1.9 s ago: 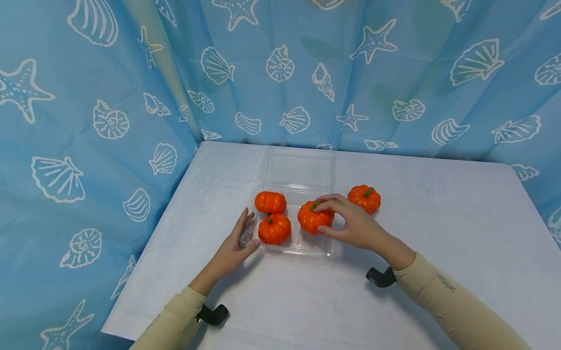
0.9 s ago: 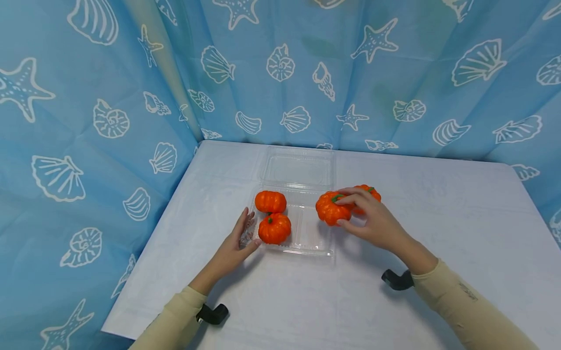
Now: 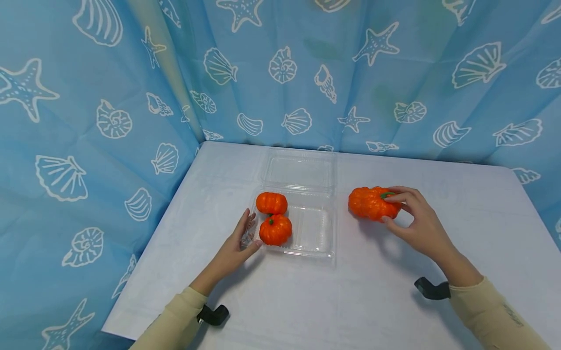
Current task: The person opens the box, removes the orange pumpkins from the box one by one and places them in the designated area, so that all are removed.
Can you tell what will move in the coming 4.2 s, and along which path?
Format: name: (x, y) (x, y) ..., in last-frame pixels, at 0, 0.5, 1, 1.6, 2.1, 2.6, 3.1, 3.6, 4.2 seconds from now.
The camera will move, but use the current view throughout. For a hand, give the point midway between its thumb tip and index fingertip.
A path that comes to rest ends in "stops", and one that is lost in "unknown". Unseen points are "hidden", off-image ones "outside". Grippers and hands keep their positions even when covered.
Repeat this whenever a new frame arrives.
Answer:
small orange pumpkin: (381, 204) (401, 206) (395, 202) stops
right hand: (384, 209) (402, 211) (397, 208) (394, 207) (395, 206) (396, 204) (383, 202) (358, 203) (329, 208)

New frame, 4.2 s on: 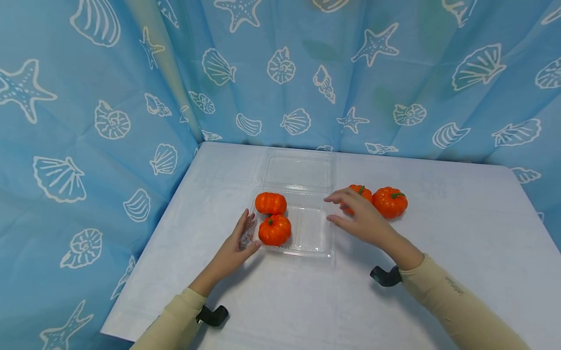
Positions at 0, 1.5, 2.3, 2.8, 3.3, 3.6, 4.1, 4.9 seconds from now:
small orange pumpkin: (274, 230) (275, 230) (280, 231) (294, 230) (297, 229) (298, 228) (305, 223) (328, 215)
right hand: (328, 209) (278, 226) (284, 230) (298, 231) (300, 227) (301, 228) (309, 223) (332, 214)

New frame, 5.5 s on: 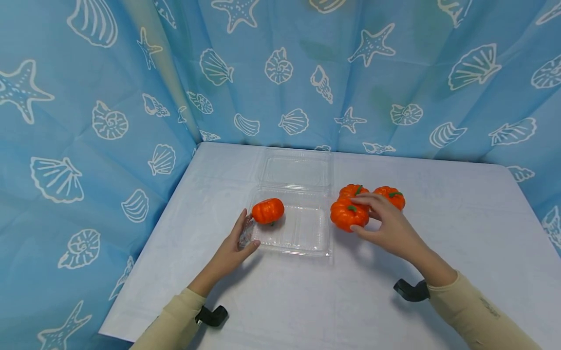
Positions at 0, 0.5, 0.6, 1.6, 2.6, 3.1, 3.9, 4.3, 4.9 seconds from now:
small orange pumpkin: (350, 214) (356, 226) stops
right hand: (351, 214) (359, 225) (359, 226) (363, 224) (360, 217) (343, 209) (313, 193) (293, 194) (273, 209)

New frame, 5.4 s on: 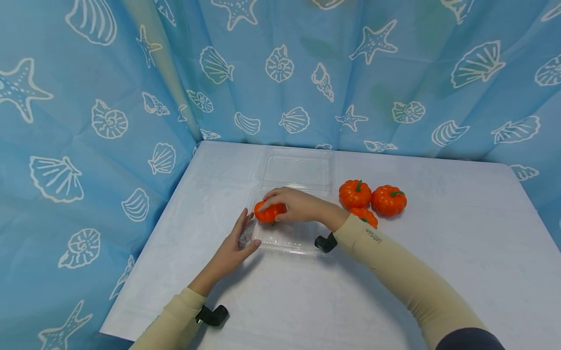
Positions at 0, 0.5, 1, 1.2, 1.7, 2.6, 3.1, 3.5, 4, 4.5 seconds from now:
small orange pumpkin: (270, 211) (285, 216) (291, 216) (293, 216) (295, 217) (300, 215) (301, 215) (302, 214) (305, 211) (311, 209)
right hand: (272, 214) (287, 215) (290, 214) (292, 214) (293, 214) (300, 214) (301, 213) (303, 212) (308, 210) (314, 207)

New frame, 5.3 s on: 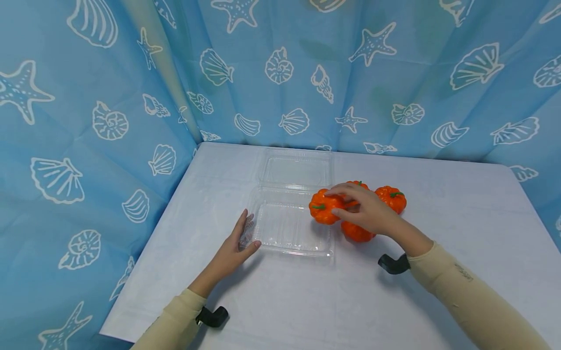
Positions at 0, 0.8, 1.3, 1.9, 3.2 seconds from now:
small orange pumpkin: (327, 206) (357, 204) (376, 207) (397, 220) (394, 226)
right hand: (331, 203) (362, 200) (383, 202) (404, 214) (402, 221)

